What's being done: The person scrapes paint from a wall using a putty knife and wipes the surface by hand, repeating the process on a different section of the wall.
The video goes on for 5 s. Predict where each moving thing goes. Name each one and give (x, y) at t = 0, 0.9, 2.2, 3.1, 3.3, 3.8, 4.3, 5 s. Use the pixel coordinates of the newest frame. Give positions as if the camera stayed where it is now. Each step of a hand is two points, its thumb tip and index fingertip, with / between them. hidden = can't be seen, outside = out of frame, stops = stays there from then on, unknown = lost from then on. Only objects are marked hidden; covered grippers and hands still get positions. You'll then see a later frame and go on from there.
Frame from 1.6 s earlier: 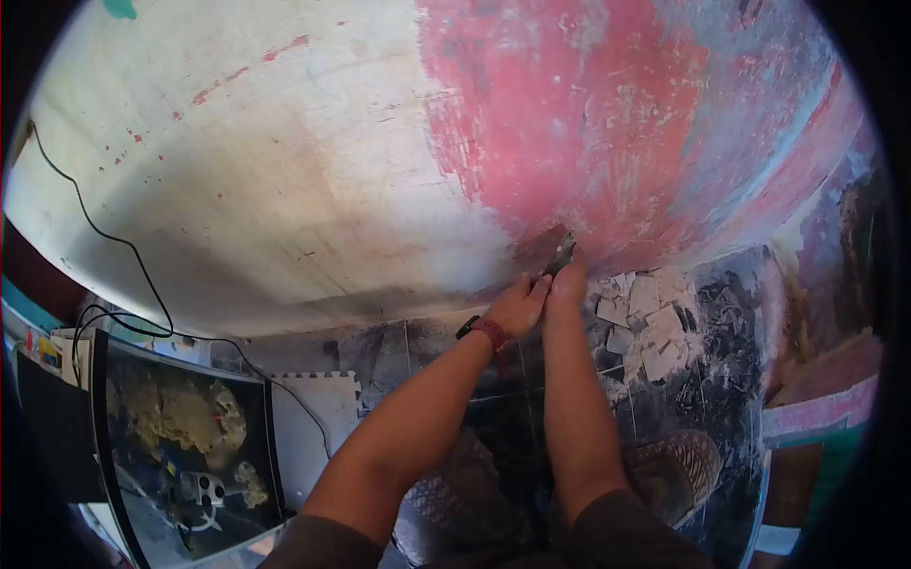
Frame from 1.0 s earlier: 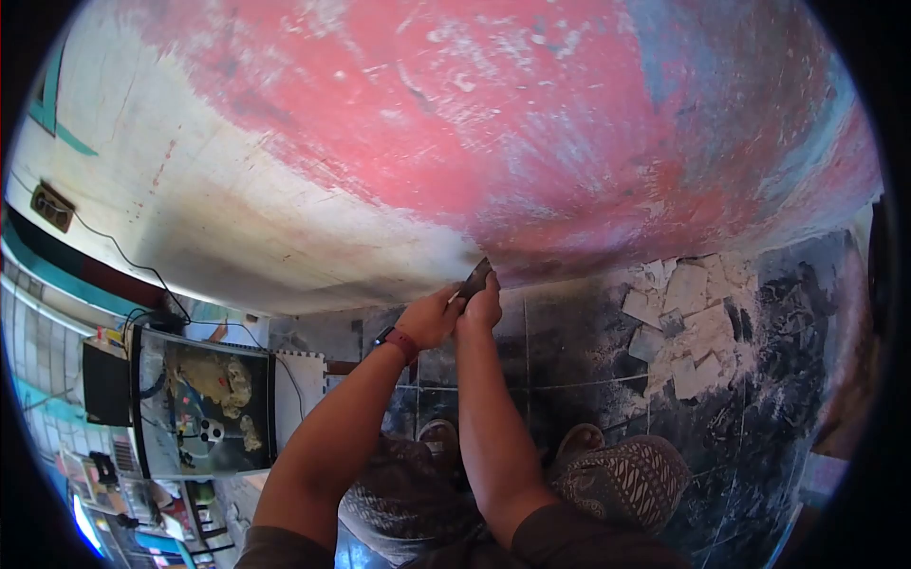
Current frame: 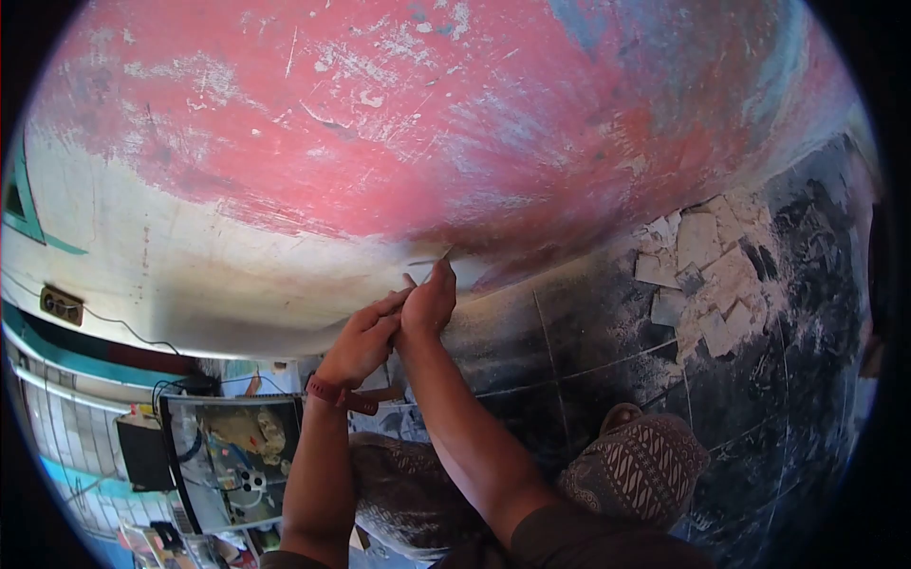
metal putty knife: (437, 265) (426, 268) (439, 273) (442, 272) (451, 277) (440, 277) (461, 279) (461, 280)
left hand: (400, 316)/(414, 298) (398, 300)/(411, 285) (416, 305)/(425, 290) (425, 302)/(434, 292) (435, 298)/(441, 297) (421, 305)/(430, 294) (446, 290)/(452, 283) (449, 294)/(452, 287)
right hand: (443, 262)/(435, 260) (453, 251)/(438, 252) (452, 262)/(434, 259) (460, 263)/(440, 258) (471, 261)/(451, 259) (459, 259)/(444, 257) (480, 264)/(453, 263) (478, 267)/(457, 270)

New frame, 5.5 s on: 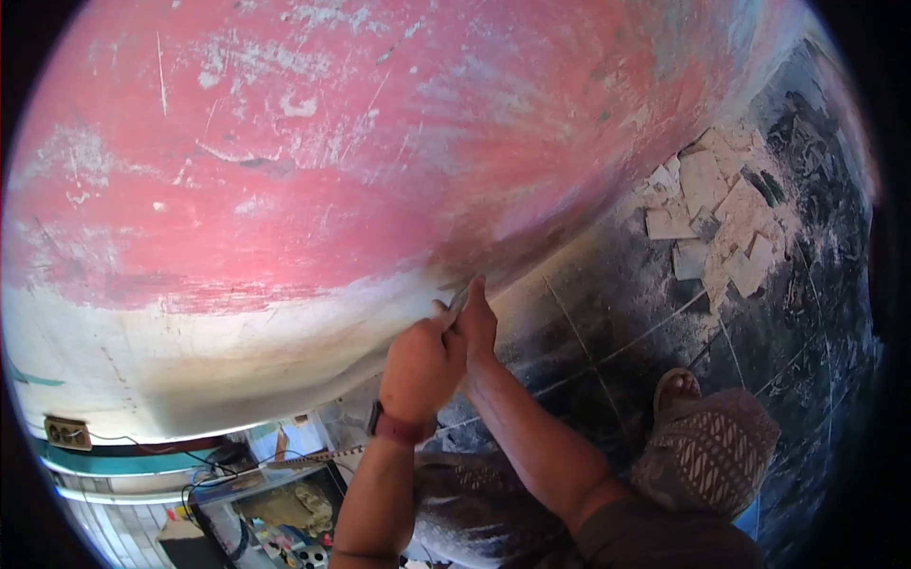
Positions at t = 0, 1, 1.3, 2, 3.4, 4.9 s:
metal putty knife: (460, 299) (461, 300) (454, 301) (472, 295) (474, 293) (422, 310)
left hand: (453, 325)/(457, 312) (451, 329)/(452, 318) (442, 341)/(447, 325) (462, 326)/(465, 317) (471, 327)/(471, 318) (404, 378)/(406, 344)
right hand: (481, 280)/(453, 290) (475, 288)/(449, 292) (474, 279)/(450, 287) (486, 276)/(459, 289) (488, 276)/(462, 282) (437, 302)/(405, 307)

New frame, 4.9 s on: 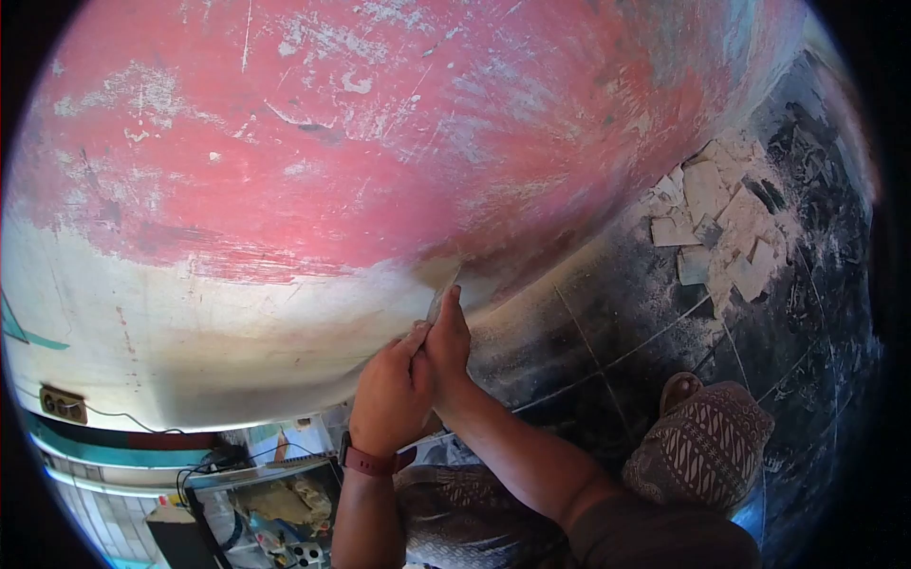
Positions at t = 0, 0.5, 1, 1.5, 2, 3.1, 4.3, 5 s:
metal putty knife: (440, 297) (451, 299) (446, 299) (450, 298) (453, 299) (459, 296) stops
left hand: (420, 357)/(423, 327) (434, 343)/(443, 325) (426, 338)/(432, 318) (438, 340)/(442, 321) (434, 332)/(441, 319) (440, 333)/(445, 322) (450, 331)/(454, 321) (449, 332)/(451, 326)
right hand: (454, 292)/(422, 298) (468, 284)/(437, 289) (460, 284)/(433, 294) (462, 284)/(433, 289) (464, 280)/(441, 288) (472, 283)/(439, 293) (473, 280)/(439, 298) (477, 282)/(446, 300)

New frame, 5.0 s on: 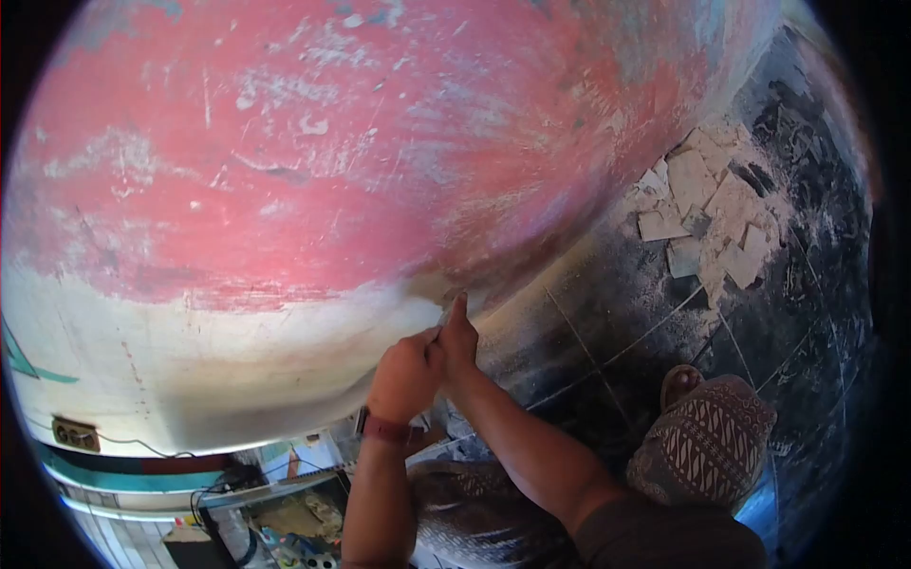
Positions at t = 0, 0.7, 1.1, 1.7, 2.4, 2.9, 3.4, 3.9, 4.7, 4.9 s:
metal putty knife: (448, 309) (451, 309) (460, 312) (461, 307) (470, 306) (476, 305) (463, 321) (484, 304) (461, 298) (461, 297)
left hand: (436, 346)/(439, 339) (437, 344)/(444, 336) (447, 337)/(452, 329) (455, 338)/(456, 336) (459, 336)/(461, 336) (465, 331)/(464, 327) (457, 349)/(456, 343) (463, 371)/(471, 353) (448, 304)/(466, 309) (445, 306)/(464, 307)
right hand: (463, 294)/(435, 313) (466, 296)/(439, 310) (473, 292)/(445, 313) (478, 290)/(445, 306) (485, 291)/(455, 311) (488, 290)/(457, 307) (480, 307)/(448, 317) (469, 314)/(495, 305) (462, 310)/(479, 311) (463, 310)/(479, 308)

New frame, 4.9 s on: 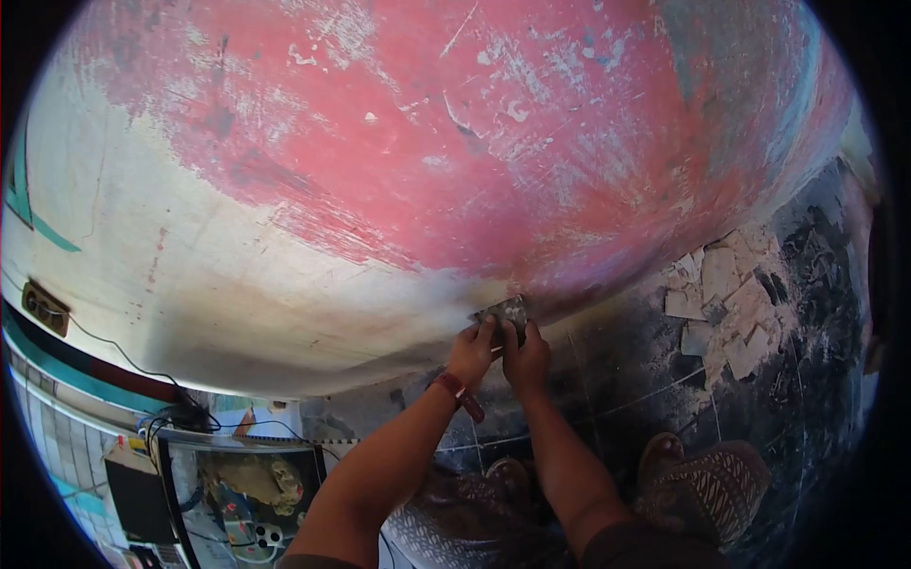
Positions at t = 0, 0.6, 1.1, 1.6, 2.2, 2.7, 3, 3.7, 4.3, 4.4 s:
metal putty knife: (505, 313) (506, 318) (504, 321) (509, 308) (506, 303) (505, 303) (497, 303) (495, 315) (490, 300) (492, 303)
left hand: (491, 316)/(504, 324) (489, 386)/(493, 378) (496, 383)/(490, 382) (501, 329)/(502, 332) (488, 308)/(506, 314) (487, 310)/(502, 316) (480, 314)/(496, 319) (481, 318)/(488, 327) (471, 306)/(490, 313) (472, 309)/(490, 322)
right hand: (505, 325)/(516, 329) (505, 330)/(518, 334) (504, 324)/(516, 329) (508, 316)/(520, 317) (501, 303)/(517, 313) (497, 304)/(515, 311) (491, 304)/(509, 307) (492, 313)/(506, 319) (484, 297)/(499, 300) (486, 301)/(502, 306)

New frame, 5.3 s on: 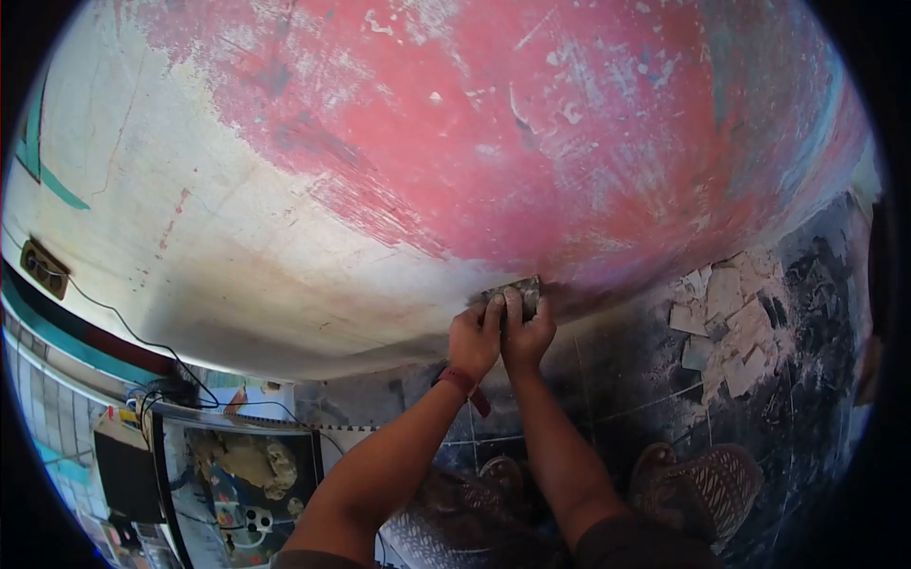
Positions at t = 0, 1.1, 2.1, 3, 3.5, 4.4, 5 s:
metal putty knife: (514, 294) (513, 309) (516, 303) (515, 308) (514, 304) (510, 312) (537, 324)
left hand: (497, 299)/(497, 317) (504, 322)/(500, 305) (503, 301)/(498, 318) (504, 308)/(496, 327) (503, 306)/(493, 328) (495, 304)/(493, 319) (525, 328)/(526, 341)
right hand: (507, 292)/(519, 299) (515, 303)/(523, 308) (515, 293)/(528, 300) (514, 299)/(527, 310) (507, 299)/(525, 307) (508, 300)/(517, 307) (532, 317)/(539, 321)

